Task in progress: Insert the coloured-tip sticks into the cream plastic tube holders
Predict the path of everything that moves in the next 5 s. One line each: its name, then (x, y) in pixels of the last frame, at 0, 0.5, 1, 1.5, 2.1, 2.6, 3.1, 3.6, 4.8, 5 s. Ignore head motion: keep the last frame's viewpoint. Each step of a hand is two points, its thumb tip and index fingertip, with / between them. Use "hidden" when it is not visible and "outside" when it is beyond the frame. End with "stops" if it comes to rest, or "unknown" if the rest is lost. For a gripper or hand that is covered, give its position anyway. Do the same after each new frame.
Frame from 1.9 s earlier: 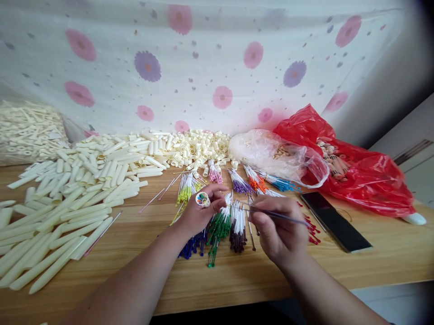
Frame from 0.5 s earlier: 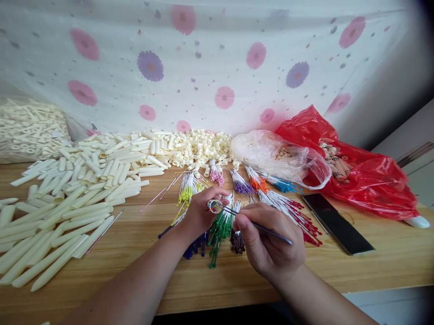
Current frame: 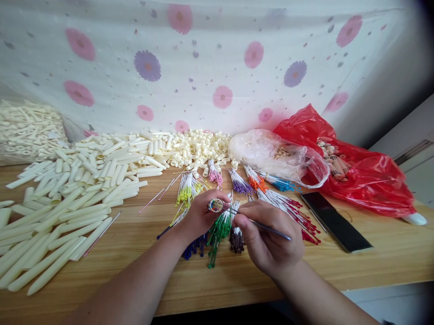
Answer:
cream plastic tube holder: (215, 206) (208, 191) (202, 199) (208, 203) (207, 204) (201, 198) (206, 203) (209, 202) (223, 192) (225, 195)
brown-tipped stick: hidden hidden hidden hidden hidden (227, 192) (230, 194) (240, 200) (229, 192) hidden
left hand: (229, 203)/(229, 206) (219, 194)/(217, 191) (212, 199)/(214, 201) (224, 201)/(226, 204) (223, 200)/(226, 202) (224, 199)/(224, 200) (227, 200)/(228, 199) (224, 194)/(220, 201) (223, 199)/(224, 191) (221, 197)/(223, 194)
right hand: (240, 217)/(240, 218) (282, 220)/(266, 215) (241, 212)/(238, 215) (240, 216)/(238, 219) (241, 217)/(242, 223) (225, 197)/(231, 195) (235, 189)/(238, 190) (258, 212)/(254, 212) (239, 194)/(232, 193) (240, 194)/(236, 195)

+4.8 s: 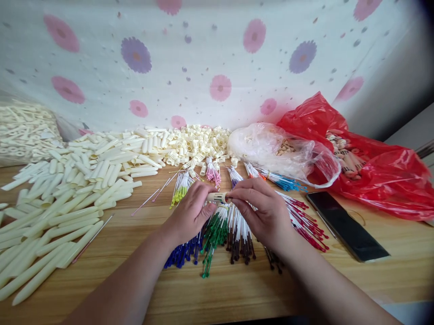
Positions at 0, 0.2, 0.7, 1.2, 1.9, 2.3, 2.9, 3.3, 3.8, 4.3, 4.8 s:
cream plastic tube holder: (216, 198) (220, 201) (220, 197) (209, 198) (207, 199) (208, 200) (211, 199) stops
left hand: (217, 205)/(219, 195) (215, 203)/(218, 198) (215, 202)/(215, 193) (220, 203)/(213, 205) (218, 203)/(212, 209) stops
right hand: (234, 201)/(226, 200) (235, 201)/(231, 202) (236, 199)/(231, 202) (275, 239)/(273, 246) (261, 241)/(260, 242) (262, 247)/(256, 239) (257, 258)/(252, 217) (255, 255)/(252, 232) (259, 266)/(257, 239) outside/(265, 281) (286, 320)/(272, 294)

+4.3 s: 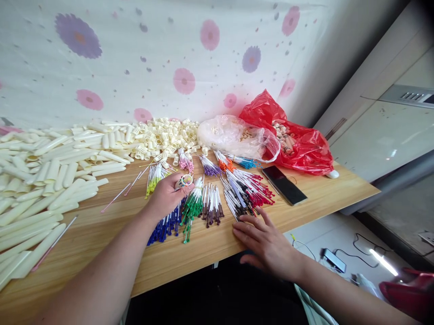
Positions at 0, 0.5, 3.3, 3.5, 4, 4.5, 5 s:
cream plastic tube holder: (185, 181) (185, 181) (167, 174) (168, 172) (172, 177) (183, 186) (173, 184)
bundle of dark-tipped sticks: hidden hidden (237, 179) (273, 179) (317, 178) (303, 172) (303, 172)
left hand: (193, 184)/(187, 190) (193, 185)/(188, 190) (187, 176)/(185, 181) (184, 177)/(184, 183) (190, 181)/(191, 188) (199, 190)/(198, 197) (194, 186)/(194, 191)
right hand: (241, 260)/(232, 232) (246, 251)/(237, 239) (243, 167)/(243, 156) unknown

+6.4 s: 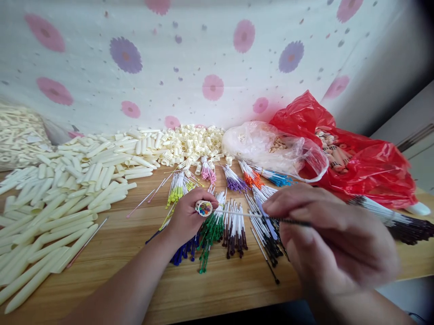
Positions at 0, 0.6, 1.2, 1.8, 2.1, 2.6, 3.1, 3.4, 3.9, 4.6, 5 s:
cream plastic tube holder: (203, 209) (206, 208) (206, 207) (212, 208) (213, 200) (216, 201) (212, 194) (215, 194) (214, 196) (204, 198) (180, 202)
black-tipped stick: (263, 217) (236, 208) (239, 210) (222, 209) hidden hidden hidden hidden hidden hidden hidden
red-tipped stick: hidden hidden hidden hidden hidden hidden hidden hidden hidden (284, 195) (208, 203)
left hand: (218, 203)/(216, 207) (219, 203)/(217, 208) (220, 204)/(217, 210) (220, 207)/(218, 203) (207, 203)/(216, 190) (209, 203)/(211, 192) (205, 198)/(209, 192) (208, 200)/(212, 194) (210, 203)/(211, 197) (216, 210)/(214, 198) (213, 204)/(213, 204)
right hand: (290, 227)/(294, 226) (256, 213)/(257, 211) (256, 221)/(251, 220) (234, 216)/(227, 213) (232, 208)/(225, 204) (232, 202)/(231, 204) (279, 182)/(273, 178) (295, 218)/(292, 219) (291, 214)/(292, 214) (288, 204)/(291, 210) (213, 209)/(218, 217)

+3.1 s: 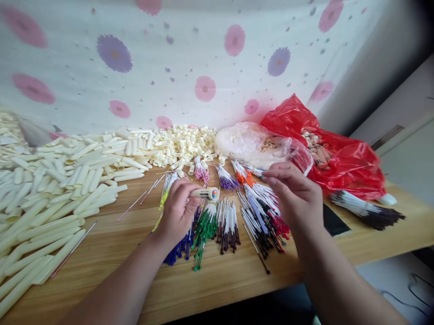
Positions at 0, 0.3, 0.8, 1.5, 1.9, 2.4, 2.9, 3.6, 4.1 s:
cream plastic tube holder: (206, 193) (209, 194) (208, 195) (198, 198) (174, 202) (165, 191) (188, 206) (195, 206) (198, 196)
red-tipped stick: hidden hidden hidden (274, 192) (202, 203) (198, 202) (226, 213) (207, 217) (206, 196)
left hand: (199, 198)/(203, 191) (202, 199)/(206, 194) (204, 202)/(205, 196) (210, 209)/(208, 197) (207, 203)/(207, 203) (198, 192)/(198, 199) (205, 200)/(202, 202) (205, 200)/(204, 198) (192, 200)/(201, 186)
right hand: (268, 180)/(263, 176) (285, 214)/(282, 215) (281, 210)/(282, 211) (277, 200)/(280, 206) (207, 208)/(212, 215) (225, 226)/(209, 224) (254, 222)/(241, 215) (219, 229)/(209, 230) (215, 201)/(208, 197)

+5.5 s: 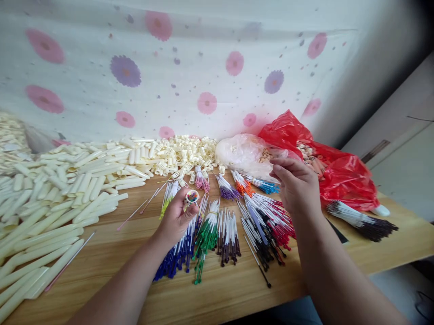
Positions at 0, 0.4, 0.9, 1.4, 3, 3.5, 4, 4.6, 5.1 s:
cream plastic tube holder: (191, 200) (165, 198) (203, 243) (202, 237) (181, 207) (182, 207) (180, 201) (186, 203) (183, 203)
left hand: (199, 203)/(198, 203) (188, 196)/(187, 204) (216, 229)/(202, 241) (215, 228)/(201, 239) (197, 201)/(190, 215) (198, 201)/(191, 214) (198, 199)/(195, 208) (212, 207)/(209, 211) (208, 203)/(206, 205)
right hand: (274, 166)/(270, 161) (272, 195)/(268, 196) (238, 185)/(233, 188) (219, 169)/(216, 169) (258, 155)/(260, 151) (227, 155)/(228, 151) unknown

